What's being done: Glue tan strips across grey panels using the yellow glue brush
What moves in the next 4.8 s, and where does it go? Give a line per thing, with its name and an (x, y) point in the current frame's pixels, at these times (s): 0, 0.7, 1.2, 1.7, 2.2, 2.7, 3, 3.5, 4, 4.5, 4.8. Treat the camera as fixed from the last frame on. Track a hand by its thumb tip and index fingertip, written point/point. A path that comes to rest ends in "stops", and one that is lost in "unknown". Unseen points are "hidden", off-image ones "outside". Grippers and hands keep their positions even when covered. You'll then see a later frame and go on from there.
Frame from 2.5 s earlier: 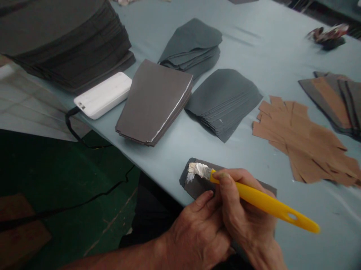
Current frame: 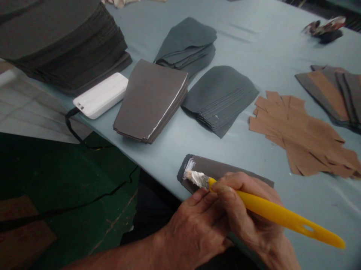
yellow glue brush: (263, 208) (277, 197) (257, 175) (264, 180) (341, 205) outside outside outside outside outside outside
left hand: (238, 233)/(241, 212) (238, 236)/(239, 209) (236, 236)/(235, 213) (238, 237)/(237, 212) (237, 236)/(236, 214) (231, 236)/(237, 214) (230, 217)/(241, 208) (231, 210)/(239, 206) stops
right hand: (218, 182)/(218, 201) (231, 171)/(224, 183) (230, 154)/(226, 175) (233, 158)/(226, 177) (312, 175)/(288, 189) outside/(358, 231) outside/(346, 238) (355, 228)/(318, 232) outside/(323, 235) (348, 227)/(318, 234) (351, 227)/(320, 233)

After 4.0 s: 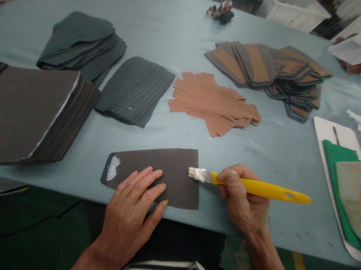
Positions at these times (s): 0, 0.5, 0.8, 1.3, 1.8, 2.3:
yellow glue brush: (249, 186) (258, 188) (256, 186) (266, 185) (269, 191) (260, 184)
right hand: (231, 170)/(222, 184) (229, 171)/(223, 184) (230, 170)/(222, 183) (246, 166)/(232, 180) (242, 168)/(229, 182) (259, 166)/(246, 181)

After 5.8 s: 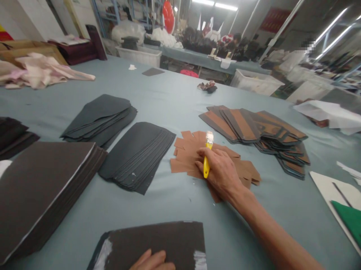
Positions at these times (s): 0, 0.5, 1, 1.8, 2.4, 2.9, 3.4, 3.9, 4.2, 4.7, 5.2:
yellow glue brush: (208, 155) (215, 152) (233, 209) outside outside outside outside outside outside (138, 259) (137, 252)
tan strip: (195, 168) (196, 171) (188, 204) outside outside outside outside outside outside outside outside
right hand: (199, 161)/(198, 154) (207, 156)/(204, 153) (205, 208)/(208, 205) outside (179, 262)/(178, 267) outside outside outside outside (120, 263)/(121, 269) (120, 255)/(121, 260)

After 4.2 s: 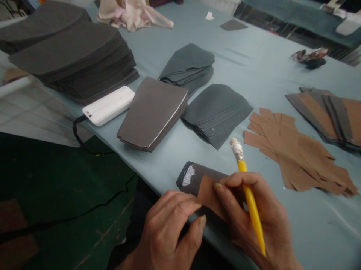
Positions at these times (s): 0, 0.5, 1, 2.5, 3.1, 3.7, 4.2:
yellow glue brush: (249, 197) (230, 183) (225, 179) (221, 176) (219, 176) (228, 185) (308, 211)
tan strip: (217, 201) (207, 193) (204, 188) (199, 178) (199, 181) (210, 183) (238, 199)
left hand: (197, 212)/(205, 208) (195, 218)/(202, 213) (195, 217)/(202, 215) (188, 191)/(197, 187) (189, 181)/(198, 178) (195, 183)/(200, 177) (194, 184)/(202, 176)
right hand: (218, 186)/(224, 189) (209, 180)/(213, 183) (206, 176)/(210, 179) (204, 176)/(207, 178) (204, 175)/(208, 179) (214, 185)/(216, 181) (279, 204)/(283, 205)

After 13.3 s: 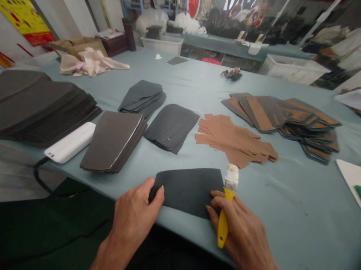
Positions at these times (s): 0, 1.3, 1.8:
yellow glue brush: (227, 205) (203, 163) (144, 158)
left hand: (156, 188)/(153, 199) (111, 176)/(118, 170) (103, 153)/(114, 150)
right hand: (212, 205)/(212, 207) (197, 153)/(187, 159) (131, 149)/(136, 162)

